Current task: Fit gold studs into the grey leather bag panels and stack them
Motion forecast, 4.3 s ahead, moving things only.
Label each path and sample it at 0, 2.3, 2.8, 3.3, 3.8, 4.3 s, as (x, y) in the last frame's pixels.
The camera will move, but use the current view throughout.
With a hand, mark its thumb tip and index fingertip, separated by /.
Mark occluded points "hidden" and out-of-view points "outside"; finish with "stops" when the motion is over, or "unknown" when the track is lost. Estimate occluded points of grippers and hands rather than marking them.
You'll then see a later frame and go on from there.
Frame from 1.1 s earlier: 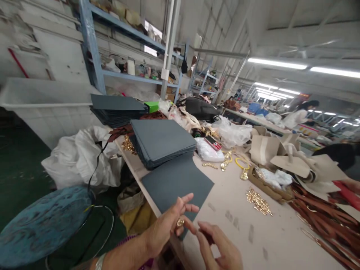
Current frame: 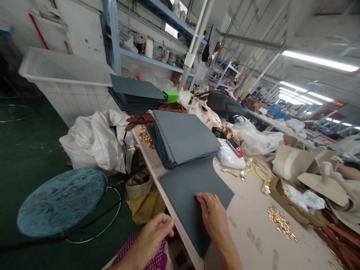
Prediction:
grey leather panel: (196, 197) (239, 241) (239, 247) (237, 245) (236, 242) (236, 241)
left hand: (176, 217)/(174, 229) (192, 255)/(219, 239) (207, 263)/(219, 249) (210, 267)/(216, 252) (211, 267)/(217, 252) (212, 264)/(219, 251)
right hand: (201, 199)/(196, 200) (284, 229)/(279, 232) (230, 235)/(227, 241) (222, 235)/(220, 241) stops

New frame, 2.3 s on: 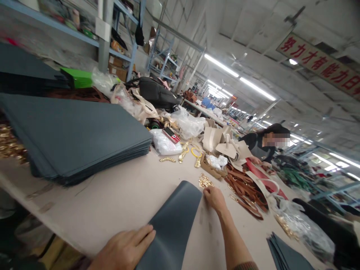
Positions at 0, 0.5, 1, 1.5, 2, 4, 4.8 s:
grey leather panel: (172, 225) (168, 234) (166, 233) (165, 230) (164, 229) (238, 236) (238, 236)
left hand: outside/(154, 236) outside/(152, 248) outside/(148, 254) outside/(149, 253) outside/(151, 250) (147, 257)/(162, 235) (117, 254)/(141, 232)
right hand: (207, 191)/(205, 195) (160, 227)/(158, 235) (154, 231)/(151, 240) (155, 231)/(152, 239) (154, 231)/(152, 239) outside/(246, 263) outside

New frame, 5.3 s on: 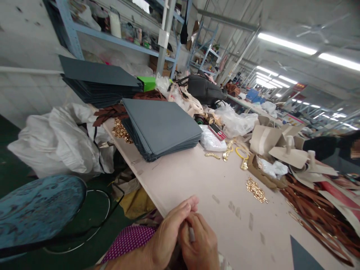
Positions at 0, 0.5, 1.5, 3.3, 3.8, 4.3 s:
grey leather panel: (161, 122) (161, 122) (182, 193) hidden (215, 211) (215, 214)
left hand: (185, 208)/(194, 200) (161, 169)/(164, 170) (175, 195)/(176, 205) unknown
right hand: (188, 222)/(180, 216) (168, 181)/(163, 181) unknown

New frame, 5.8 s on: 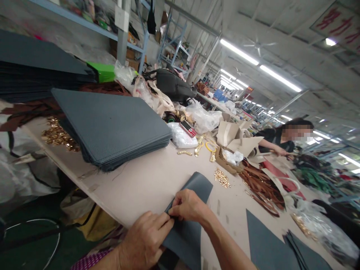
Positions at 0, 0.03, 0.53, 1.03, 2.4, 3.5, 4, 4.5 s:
grey leather panel: (188, 218) (189, 217) (195, 224) (275, 264) stops
grey leather panel: (112, 122) (112, 122) (112, 122) (112, 122) (112, 122) (112, 122) (120, 132) (134, 194)
handful of gold studs: hidden hidden hidden (181, 257) (95, 209) hidden hidden hidden
gold stud: hidden hidden (185, 224) outside hidden hidden hidden hidden
left hand: (156, 244)/(174, 227) (156, 244)/(174, 227) (173, 259)/(199, 248) (179, 218)/(196, 220) (93, 187)/(119, 182) unknown
right hand: (173, 214)/(174, 214) (172, 214)/(175, 213) (230, 240)/(231, 212) outside (107, 211)/(103, 218) (117, 172)/(115, 168) (121, 147)/(114, 153) (149, 192)/(150, 194)

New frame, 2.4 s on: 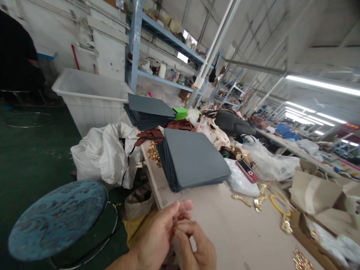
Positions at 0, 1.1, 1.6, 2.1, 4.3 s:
grey leather panel: (196, 157) (196, 157) (194, 162) (195, 225) outside
right hand: (179, 231)/(174, 236) (193, 198)/(190, 193) (195, 176)/(189, 179) (210, 232)/(207, 233) (297, 262)/(299, 266)

